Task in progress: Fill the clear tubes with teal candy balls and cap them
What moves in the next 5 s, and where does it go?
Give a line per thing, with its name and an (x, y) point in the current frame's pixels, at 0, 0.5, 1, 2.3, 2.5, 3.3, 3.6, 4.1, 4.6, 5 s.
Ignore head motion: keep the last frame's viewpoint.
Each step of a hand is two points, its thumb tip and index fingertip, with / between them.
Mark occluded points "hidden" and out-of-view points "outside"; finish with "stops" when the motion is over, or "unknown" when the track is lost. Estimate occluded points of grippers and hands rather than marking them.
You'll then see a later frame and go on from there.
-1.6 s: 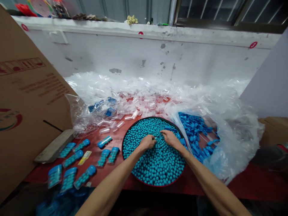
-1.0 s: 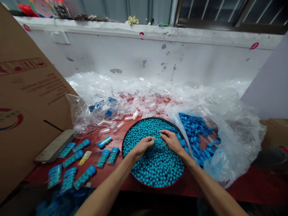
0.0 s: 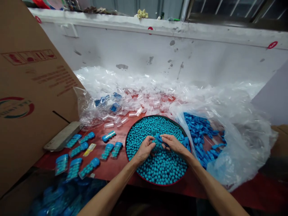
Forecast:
clear tube of teal candy: (153, 146) (157, 151) (157, 152) (156, 155) (155, 153) (146, 156) (132, 154) (107, 151) stops
blue tube cap: (159, 139) (160, 146) (159, 147) (157, 149) (156, 147) (145, 147) (133, 147) (111, 146) stops
left hand: (157, 143)/(156, 141) (161, 151)/(162, 140) (159, 151)/(161, 142) (159, 154)/(159, 146) (158, 153)/(158, 141) (147, 149)/(148, 144) (120, 142)/(120, 137) (157, 132)/(156, 128) (157, 134)/(156, 131) (154, 134)/(153, 132)
right hand: (161, 138)/(158, 139) (162, 145)/(164, 147) (162, 149)/(162, 146) (164, 145)/(162, 141) (159, 154)/(155, 144) (146, 167)/(149, 144) (169, 148)/(167, 142) (179, 142)/(177, 142) (175, 146)/(173, 143) (174, 143)/(172, 144)

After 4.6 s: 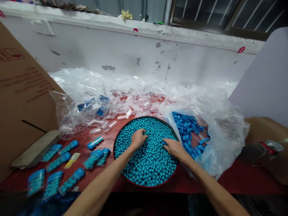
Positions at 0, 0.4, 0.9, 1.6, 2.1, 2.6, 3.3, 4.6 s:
clear tube of teal candy: (145, 134) (141, 137) (143, 145) (145, 148) (145, 148) (145, 153) (147, 155) hidden
blue tube cap: (164, 143) (161, 141) (146, 140) (147, 143) (146, 142) (146, 147) (146, 147) hidden
left hand: (147, 136)/(146, 133) (144, 136)/(143, 134) (146, 145)/(146, 143) (147, 148)/(147, 144) (148, 149)/(146, 137) (149, 150)/(148, 144) (148, 153)/(148, 142) (111, 142)/(111, 137)
right hand: (165, 146)/(163, 143) (164, 143)/(162, 144) (151, 142)/(148, 139) (153, 143)/(151, 145) (151, 143)/(148, 144) (151, 150)/(147, 150) (146, 163)/(146, 142) (158, 149)/(155, 141)

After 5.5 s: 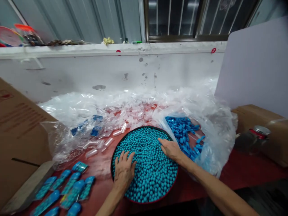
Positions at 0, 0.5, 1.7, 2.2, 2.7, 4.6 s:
handful of empty clear tubes: hidden (133, 116) (133, 116) (136, 122) (138, 120) (139, 137)
left hand: (133, 161)/(133, 154) (132, 147)/(131, 140) (117, 116)/(115, 116) (127, 114)/(128, 116) (134, 114)/(136, 114) (158, 168)/(161, 161)
right hand: (163, 145)/(159, 139) (161, 175)/(153, 163) (149, 101)/(148, 102) unknown

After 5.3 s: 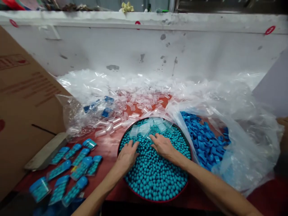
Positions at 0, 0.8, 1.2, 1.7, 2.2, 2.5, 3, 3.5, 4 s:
stack of clear tubes: hidden (153, 154) (155, 156) (148, 160) (152, 155) (155, 156) (158, 161) (155, 164) (155, 161)
left hand: (136, 152)/(138, 143) (146, 153)/(144, 150) (151, 153)/(152, 150) (150, 165)/(150, 157) (150, 163)/(152, 156) (152, 169)/(155, 162) (154, 171)/(157, 164) (153, 172)/(156, 160) (153, 170)/(156, 154)
right hand: (153, 146)/(151, 138) (160, 155)/(158, 151) (161, 158)/(162, 157) (150, 146)/(152, 147) (154, 152)/(150, 149) (157, 156)/(154, 158) (158, 154)/(156, 156) (155, 139)/(154, 135) (154, 152)/(154, 160)

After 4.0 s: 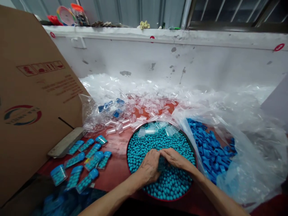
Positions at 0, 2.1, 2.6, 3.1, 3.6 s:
stack of clear tubes: (161, 161) (161, 148) (161, 154) (158, 157) (160, 155)
left hand: (158, 169)/(162, 155) (162, 154)/(165, 142) (164, 168)/(162, 142) (158, 165)/(158, 144) (162, 165)/(160, 142)
right hand: (161, 152)/(160, 160) (162, 139)/(160, 140) (165, 149)/(165, 147) (158, 153)/(156, 145) (164, 145)/(160, 137)

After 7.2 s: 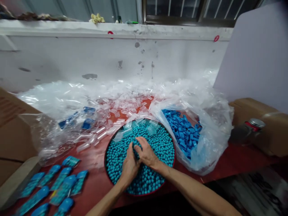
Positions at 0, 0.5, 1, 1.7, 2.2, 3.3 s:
stack of clear tubes: (136, 151) (140, 156) (142, 156) (140, 152) (136, 154) (138, 166)
handful of blue caps: hidden (181, 135) (182, 140) (148, 143) (150, 153) (150, 153)
left hand: (140, 157)/(133, 143) (139, 160)/(137, 154) (141, 162)/(140, 156) (143, 161)/(143, 156) (135, 158)/(134, 156) (142, 162)/(141, 162)
right hand: (134, 148)/(134, 140) (178, 135)/(179, 133) (177, 140)/(180, 136) (155, 144)/(153, 137) (159, 138)/(159, 139) (149, 148)/(148, 145)

